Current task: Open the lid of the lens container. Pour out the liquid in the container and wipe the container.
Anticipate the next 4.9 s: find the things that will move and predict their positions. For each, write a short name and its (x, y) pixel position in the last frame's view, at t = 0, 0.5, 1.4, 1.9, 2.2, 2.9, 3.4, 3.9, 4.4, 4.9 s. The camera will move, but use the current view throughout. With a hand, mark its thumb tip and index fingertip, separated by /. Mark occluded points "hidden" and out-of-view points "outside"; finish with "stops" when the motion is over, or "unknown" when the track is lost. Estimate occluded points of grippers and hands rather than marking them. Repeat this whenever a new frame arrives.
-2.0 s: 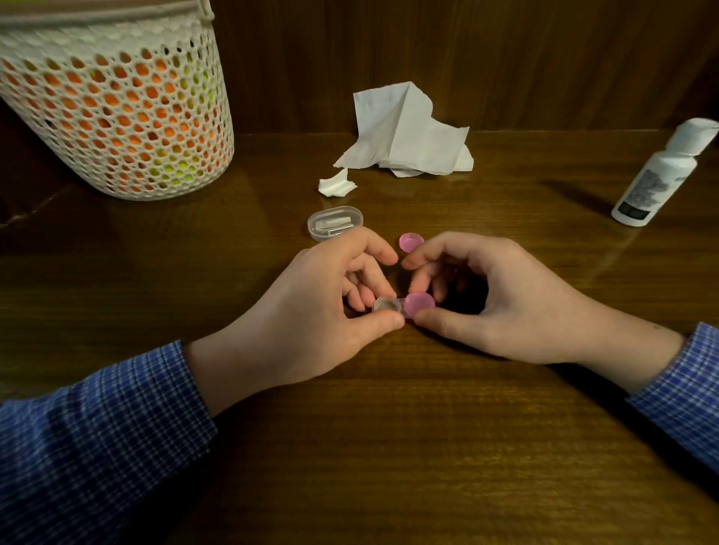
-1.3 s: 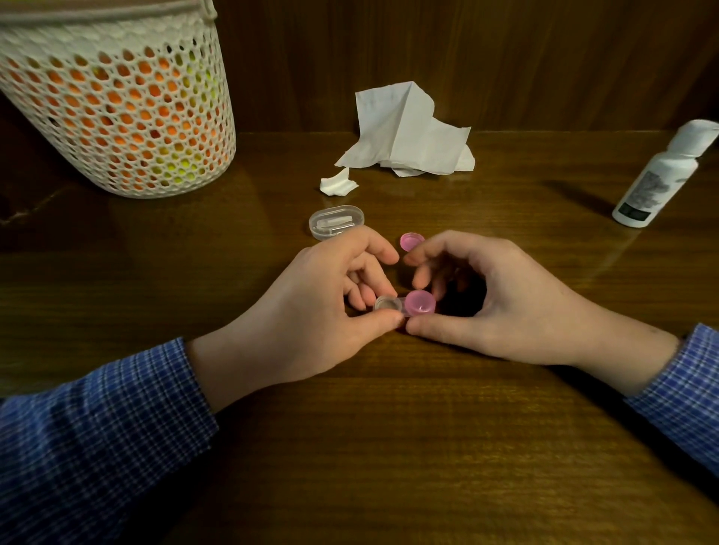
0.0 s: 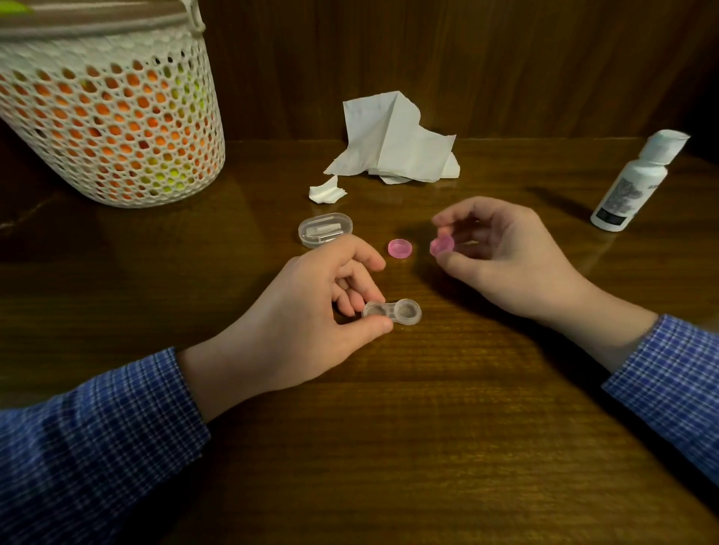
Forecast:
clear contact lens case: (392, 311) (392, 311) (391, 306) (185, 359) hidden hidden outside outside outside (454, 325)
pink lens case lid: (442, 245) (426, 249) hidden hidden (426, 249) stops
left hand: (394, 322)/(390, 263) (396, 322)/(392, 264) (394, 316)/(388, 248) (178, 392)/(128, 239) unknown
right hand: (433, 255)/(430, 227) (419, 255)/(424, 219) (400, 319)/(390, 248) (209, 377)/(186, 256) unknown

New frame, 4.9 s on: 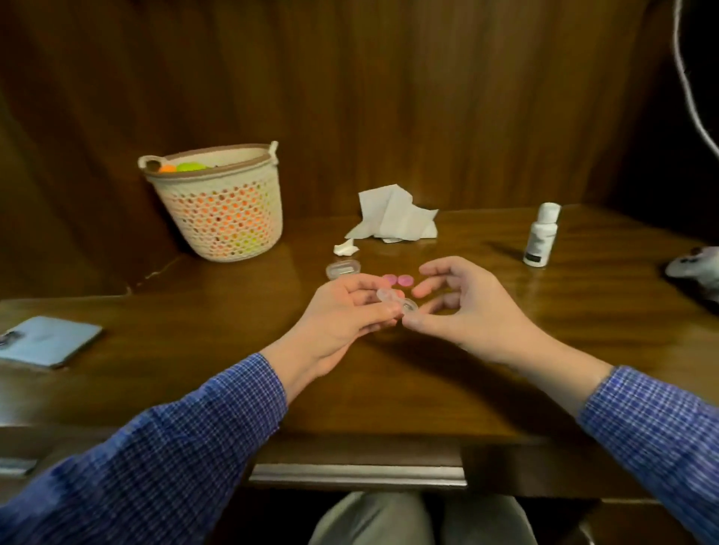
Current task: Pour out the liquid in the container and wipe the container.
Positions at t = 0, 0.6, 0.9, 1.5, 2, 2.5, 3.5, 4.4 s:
clear contact lens case: (397, 301) (399, 299) (388, 314) (382, 314) (372, 311) stops
small white tissue piece: (345, 248) (345, 248) (345, 248) (345, 248) (345, 252) (370, 228) (388, 318) (392, 297)
left hand: (396, 310)/(393, 287) (392, 313)/(392, 281) (388, 321)/(388, 281) (378, 322)/(378, 279) (373, 317)/(371, 277) (373, 315)/(373, 276) (370, 320)/(374, 283) (373, 324)/(372, 282)
right hand: (398, 319)/(414, 270) (404, 311)/(409, 267) (393, 324)/(392, 279) (396, 263)/(391, 244) (345, 250)/(342, 248) (369, 222)/(366, 230) (384, 322)/(375, 319) (387, 298)/(380, 303)

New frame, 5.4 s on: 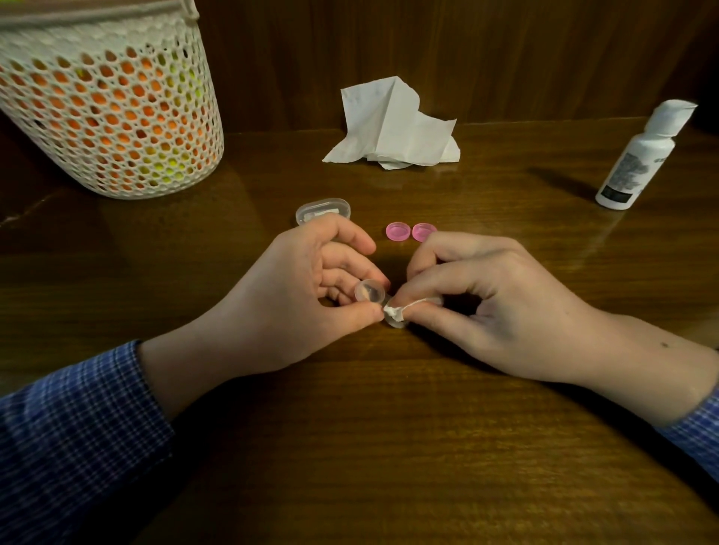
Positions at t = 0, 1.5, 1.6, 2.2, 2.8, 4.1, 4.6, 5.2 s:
clear contact lens case: (382, 303) (383, 311) (382, 309) (382, 300) (399, 306) (399, 317) stops
small white tissue piece: (402, 310) (403, 331) (402, 330) (415, 312) (428, 301) (422, 298) (417, 297) (417, 288)
left hand: (382, 317)/(382, 252) (374, 312)/(394, 239) (374, 311)/(392, 240) (380, 312)/(366, 252) (400, 332)/(387, 256) (377, 318)/(402, 279) (389, 323)/(408, 284) (389, 318)/(411, 279)
right hand: (401, 313)/(387, 308) (406, 334)/(381, 320) (406, 329)/(380, 321) (395, 332)/(386, 322) (404, 319)/(398, 315) (410, 308)/(381, 295) (398, 316)/(381, 311) (403, 304)/(388, 299)

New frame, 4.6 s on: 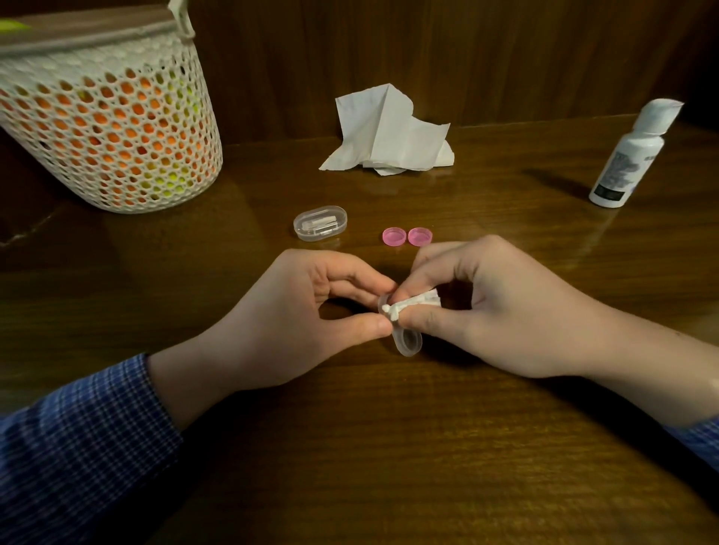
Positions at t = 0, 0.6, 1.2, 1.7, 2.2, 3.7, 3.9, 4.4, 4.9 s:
clear contact lens case: (400, 326) (397, 321) (404, 330) (383, 315) (381, 319) (381, 258) (378, 254) (385, 277) (391, 275)
small white tissue piece: (411, 302) (411, 293) (413, 301) (427, 294) (413, 318) (421, 276) (452, 208) (404, 300) (403, 297)
left hand: (386, 328)/(403, 289) (386, 323)/(407, 283) (388, 329)/(409, 296) (377, 319)/(391, 295) (380, 322)/(395, 300) (383, 273)/(419, 270) (380, 256)/(407, 265) (389, 268)/(417, 297) (390, 274)/(422, 294)
right hand: (394, 320)/(378, 316) (398, 309)/(384, 304) (396, 320)/(392, 331) (418, 309)/(407, 307) (406, 328)/(386, 321) (407, 285)/(385, 278) (449, 221)/(419, 213) (407, 295)/(379, 279) (411, 288)/(383, 280)

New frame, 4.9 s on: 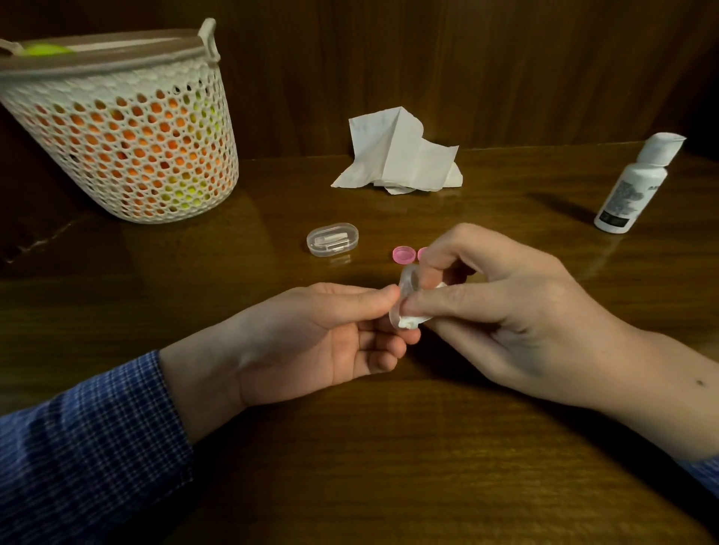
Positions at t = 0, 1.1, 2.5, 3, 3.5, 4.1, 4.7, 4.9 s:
clear contact lens case: (403, 296) (394, 275) (401, 281) (387, 270) (393, 281) (397, 297) (390, 312) (390, 317)
small white tissue piece: (415, 317) (426, 288) (410, 307) (438, 272) (418, 297) (419, 282) (434, 309) (433, 297)
left hand: (403, 295)/(433, 315) (388, 279)/(419, 289) (387, 297)/(414, 302) (394, 279)/(409, 263) (391, 308)/(409, 284) (398, 305)/(410, 275) (402, 328)/(403, 291) (399, 332)/(404, 299)
right hand: (422, 308)/(396, 300) (421, 294)/(406, 282) (407, 314)/(386, 310) (437, 276)/(433, 282) (411, 300)/(396, 308) (416, 282)/(409, 299) (418, 306)/(417, 322) (421, 294)/(419, 310)

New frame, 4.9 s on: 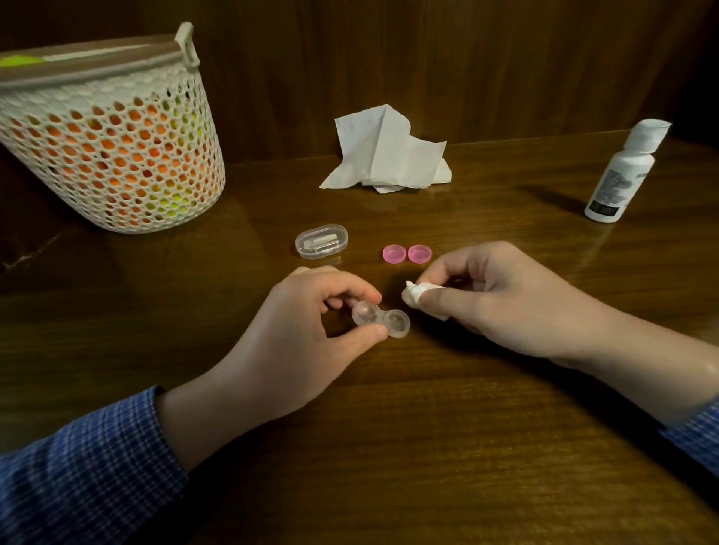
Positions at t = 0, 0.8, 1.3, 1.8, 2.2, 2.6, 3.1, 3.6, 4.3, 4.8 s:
clear contact lens case: (381, 318) (380, 326) (384, 316) (381, 322) (374, 324) (378, 332) (390, 343) (386, 335) (392, 343) (390, 340)
small white tissue piece: (424, 296) (414, 309) (412, 305) (405, 308) (407, 315) (406, 310) (404, 317) (408, 321) (386, 329) (390, 328)
left hand: (389, 333)/(394, 299) (393, 335)/(383, 318) (406, 348)/(384, 317) (387, 346)/(400, 274) (396, 345)/(390, 310) (418, 355)/(386, 325) (407, 377)/(402, 318) (407, 367)/(401, 313) (408, 363)/(394, 336) (405, 362)/(401, 322)
right hand: (411, 293)/(410, 309) (402, 302)/(412, 328) (399, 299)/(404, 321) (392, 306)/(381, 318) (397, 311)/(388, 324) (397, 308)/(397, 323) (396, 315)/(395, 330) (397, 324)/(387, 336) (391, 325)/(377, 326) (396, 325)/(382, 328)

